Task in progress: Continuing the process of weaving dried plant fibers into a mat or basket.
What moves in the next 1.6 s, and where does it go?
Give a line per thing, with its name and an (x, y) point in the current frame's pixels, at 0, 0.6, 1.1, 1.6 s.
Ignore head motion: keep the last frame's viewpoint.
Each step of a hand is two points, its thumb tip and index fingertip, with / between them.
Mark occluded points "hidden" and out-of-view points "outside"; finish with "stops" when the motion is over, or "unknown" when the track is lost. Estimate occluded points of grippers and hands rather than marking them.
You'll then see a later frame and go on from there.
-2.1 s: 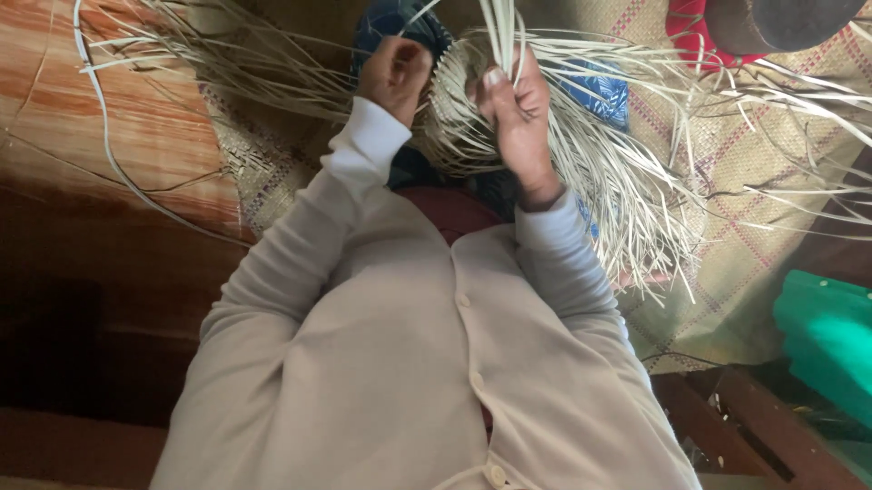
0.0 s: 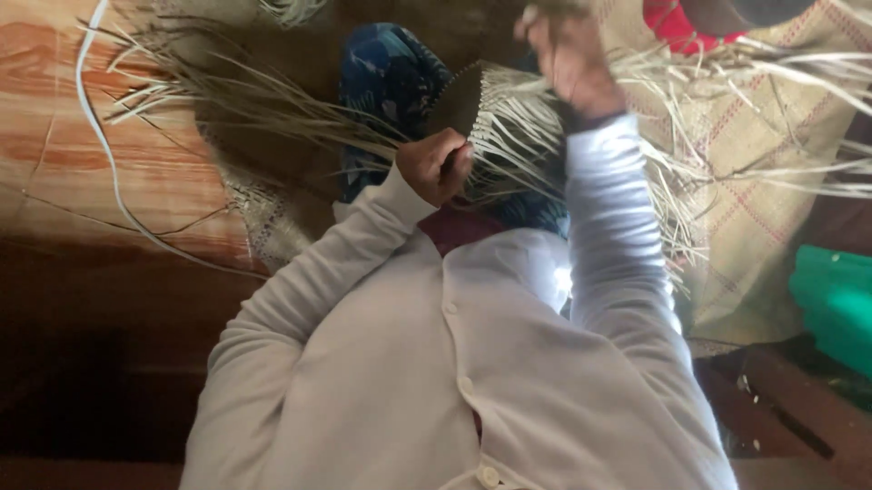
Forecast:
partly woven straw basket with long loose fibers: (499, 125) (484, 105) (477, 116) (450, 131)
left hand: (467, 149)/(466, 153) (440, 85)/(438, 95) (166, 109)/(172, 96) (357, 116)/(360, 106)
right hand: (540, 63)/(533, 29) (557, 185)/(576, 147) (561, 194)/(553, 178) (521, 202)/(556, 110)

